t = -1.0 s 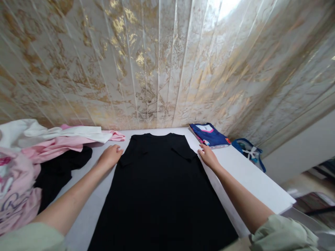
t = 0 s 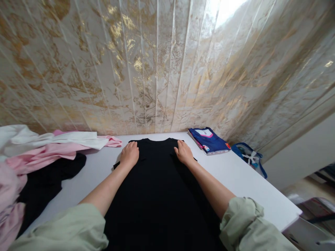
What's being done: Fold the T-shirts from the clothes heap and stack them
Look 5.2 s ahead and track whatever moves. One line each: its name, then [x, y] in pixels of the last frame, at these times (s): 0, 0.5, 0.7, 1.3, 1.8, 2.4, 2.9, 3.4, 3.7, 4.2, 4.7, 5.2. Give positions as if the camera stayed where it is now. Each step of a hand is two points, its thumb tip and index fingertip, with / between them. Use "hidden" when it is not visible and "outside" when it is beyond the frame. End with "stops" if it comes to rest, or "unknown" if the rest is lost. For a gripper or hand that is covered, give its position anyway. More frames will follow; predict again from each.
black T-shirt: [156, 185] [158, 188] [157, 186] [150, 185] [149, 192] [150, 191] [150, 195] [149, 194] [149, 196] [148, 197] [155, 192] [154, 198]
left hand: [136, 149]/[136, 144] [132, 146]/[128, 142] [131, 149]/[127, 149] [127, 156]/[121, 150] [135, 181]/[130, 168] outside/[145, 227] outside outside outside outside [135, 224]/[128, 200] [143, 209]/[137, 189]
right hand: [176, 148]/[179, 142] [183, 147]/[185, 144] [186, 149]/[186, 148] [172, 153]/[173, 145] [168, 185]/[168, 170] [213, 221]/[207, 200] outside/[184, 238] [222, 237]/[208, 208] [235, 222]/[227, 213] [229, 228]/[224, 223] [235, 228]/[231, 222] [213, 226]/[205, 201]

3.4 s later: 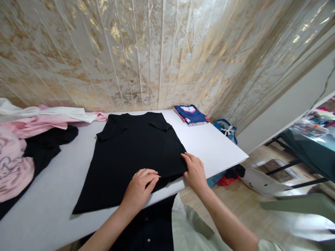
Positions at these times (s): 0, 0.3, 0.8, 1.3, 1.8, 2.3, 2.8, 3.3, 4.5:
left hand: [158, 178]/[161, 180] [158, 178]/[161, 181] [158, 179]/[161, 181] [125, 167]/[119, 155] [131, 158]/[126, 147] [129, 161]/[125, 150] [115, 178]/[114, 165] [125, 149]/[119, 140] [114, 138]/[111, 131]
right hand: [188, 170]/[181, 156] [198, 163]/[195, 159] [194, 166]/[191, 164] [198, 166]/[196, 163] [180, 161]/[177, 148] [170, 153]/[174, 143] [174, 152]/[177, 143] [141, 149]/[144, 138] [119, 135]/[118, 127]

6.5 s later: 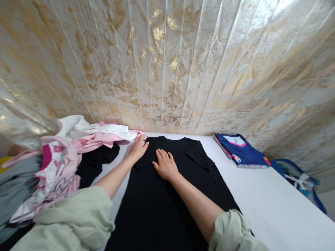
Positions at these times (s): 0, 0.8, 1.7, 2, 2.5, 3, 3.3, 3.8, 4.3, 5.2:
black T-shirt: [171, 190] [168, 190] [181, 193] [183, 194] [183, 198] [183, 202] [183, 203] [184, 201] [189, 197] [191, 188]
left hand: [147, 144]/[146, 138] [146, 159]/[143, 155] [152, 217]/[154, 212] [164, 225]/[169, 212] outside/[180, 236] outside outside/[182, 243] outside/[180, 224] [190, 187]/[191, 180] [212, 158]/[206, 163]
right hand: [153, 162]/[156, 151] [144, 150]/[144, 156] [165, 153]/[165, 152] [169, 156]/[169, 153] [168, 158]/[169, 151] [169, 159]/[170, 152] [170, 158]/[173, 153] [162, 173]/[164, 160] [227, 175]/[227, 170] [210, 174]/[204, 165]

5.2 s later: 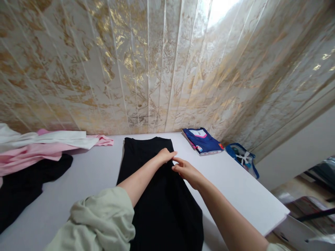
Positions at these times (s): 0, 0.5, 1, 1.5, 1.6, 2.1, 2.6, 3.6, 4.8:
black T-shirt: [153, 186] [151, 186] [148, 184] [145, 186] [146, 186] [145, 187] [144, 188] [145, 186] [145, 204]
left hand: [177, 153]/[171, 159] [171, 152]/[169, 154] [161, 153]/[162, 154] [154, 157]/[155, 158] [155, 159]/[156, 159] [151, 161]/[154, 163] [141, 166]/[140, 165] [138, 166]/[146, 161] [139, 246]/[148, 238]
right hand: [172, 168]/[168, 160] [174, 145]/[175, 149] [160, 144]/[160, 141] [155, 145]/[154, 143] [154, 146]/[154, 145] [155, 150]/[152, 149] [148, 165]/[151, 160] [152, 162]/[146, 160] [161, 243]/[156, 241]

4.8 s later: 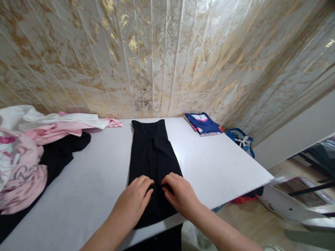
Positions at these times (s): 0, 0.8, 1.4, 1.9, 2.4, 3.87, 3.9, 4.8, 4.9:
left hand: [151, 189]/[157, 186] [150, 211]/[154, 203] [148, 215]/[152, 209] [152, 206]/[154, 202] [157, 202]/[162, 200] [145, 150]/[147, 151] [146, 146]/[148, 147] [164, 139]/[167, 136] [165, 139]/[167, 135]
right hand: [166, 189]/[163, 187] [162, 201]/[158, 199] [166, 206]/[159, 207] [166, 200]/[162, 203] [153, 156]/[156, 157] [172, 162]/[170, 160] [173, 163]/[171, 161] [169, 169]/[168, 158] [167, 177]/[167, 161]

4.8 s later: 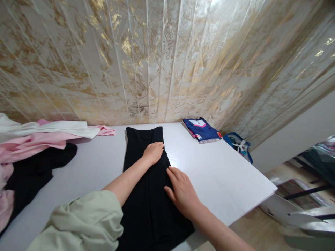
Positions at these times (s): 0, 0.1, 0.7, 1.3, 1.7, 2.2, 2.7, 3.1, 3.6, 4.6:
left hand: [161, 148]/[164, 145] [163, 148]/[165, 143] [166, 164]/[167, 156] [166, 158]/[166, 148] [166, 157]/[167, 150] [172, 206]/[175, 187] [144, 250]/[152, 231] [144, 245]/[150, 241] [154, 239]/[157, 219] outside/[162, 230]
right hand: [168, 186]/[167, 171] [165, 195]/[166, 175] [177, 209]/[171, 192] [193, 229]/[182, 220] [197, 237]/[186, 239] [183, 186]/[176, 178] [173, 192]/[166, 183] [160, 238]/[157, 235] [160, 205]/[153, 205] [148, 157]/[147, 154]

